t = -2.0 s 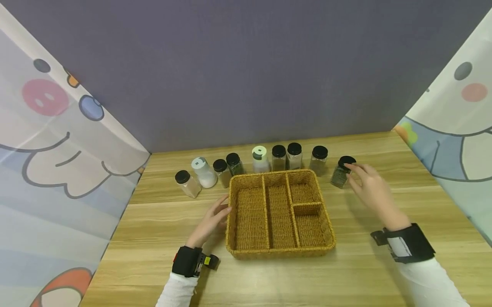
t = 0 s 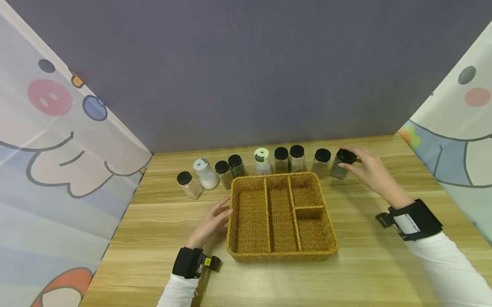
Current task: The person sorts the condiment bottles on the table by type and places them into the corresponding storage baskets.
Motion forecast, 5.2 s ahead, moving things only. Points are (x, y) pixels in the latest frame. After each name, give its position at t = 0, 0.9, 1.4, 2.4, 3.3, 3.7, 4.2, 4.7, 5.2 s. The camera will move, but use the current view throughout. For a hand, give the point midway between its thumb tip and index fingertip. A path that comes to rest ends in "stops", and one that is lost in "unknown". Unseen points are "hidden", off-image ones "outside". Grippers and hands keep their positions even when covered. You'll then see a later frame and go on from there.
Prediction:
black-lidded jar of green herbs: (342, 165) (316, 168) (308, 174) (303, 183) stops
right hand: (346, 157) (318, 163) (307, 171) (301, 180) (302, 184) (302, 184) (302, 184) (306, 163) (318, 151)

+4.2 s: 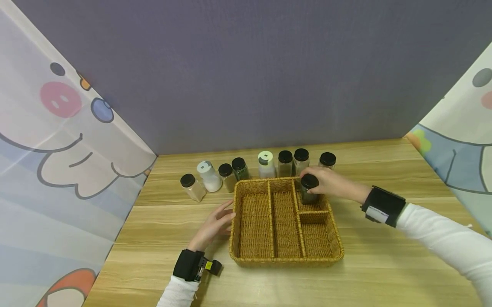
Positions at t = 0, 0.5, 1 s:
right hand: (306, 187) (310, 167) (323, 155)

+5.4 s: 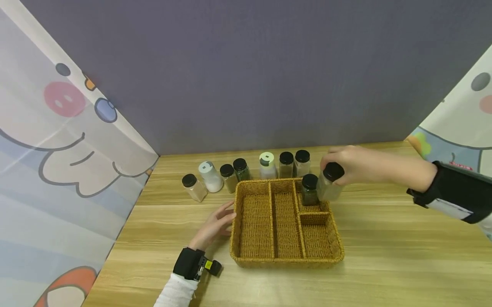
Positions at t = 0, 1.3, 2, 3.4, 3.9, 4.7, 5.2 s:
black-lidded jar of brown spice: (330, 182) (322, 214) (319, 220) (315, 226) stops
right hand: (333, 180) (323, 215) (321, 222) (317, 229) stops

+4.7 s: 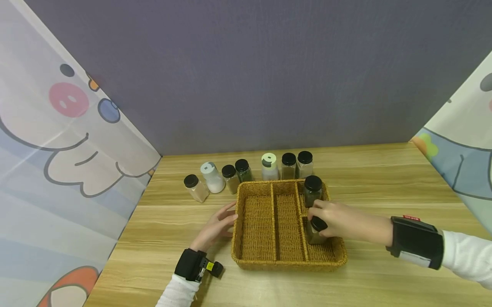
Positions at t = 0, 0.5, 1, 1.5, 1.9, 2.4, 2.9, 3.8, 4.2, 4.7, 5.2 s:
black-lidded jar of brown spice: (316, 230) (316, 230) (316, 230) (316, 231) (316, 226) (313, 210) (288, 189) (285, 192) stops
right hand: (317, 232) (316, 232) (316, 232) (316, 233) (315, 225) (310, 208) (284, 187) (281, 191) (279, 192) (293, 159) (300, 155)

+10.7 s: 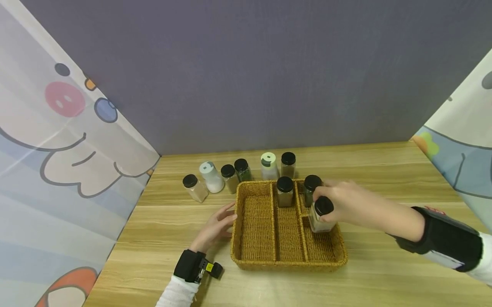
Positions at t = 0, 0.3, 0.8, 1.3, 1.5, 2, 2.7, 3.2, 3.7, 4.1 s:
black-lidded jar of pale spice: (321, 215) (321, 220) (320, 223) (319, 226) stops
right hand: (319, 214) (318, 219) (317, 223) (317, 226) (317, 226) (316, 227) (315, 229) (315, 229) (313, 230) (307, 199)

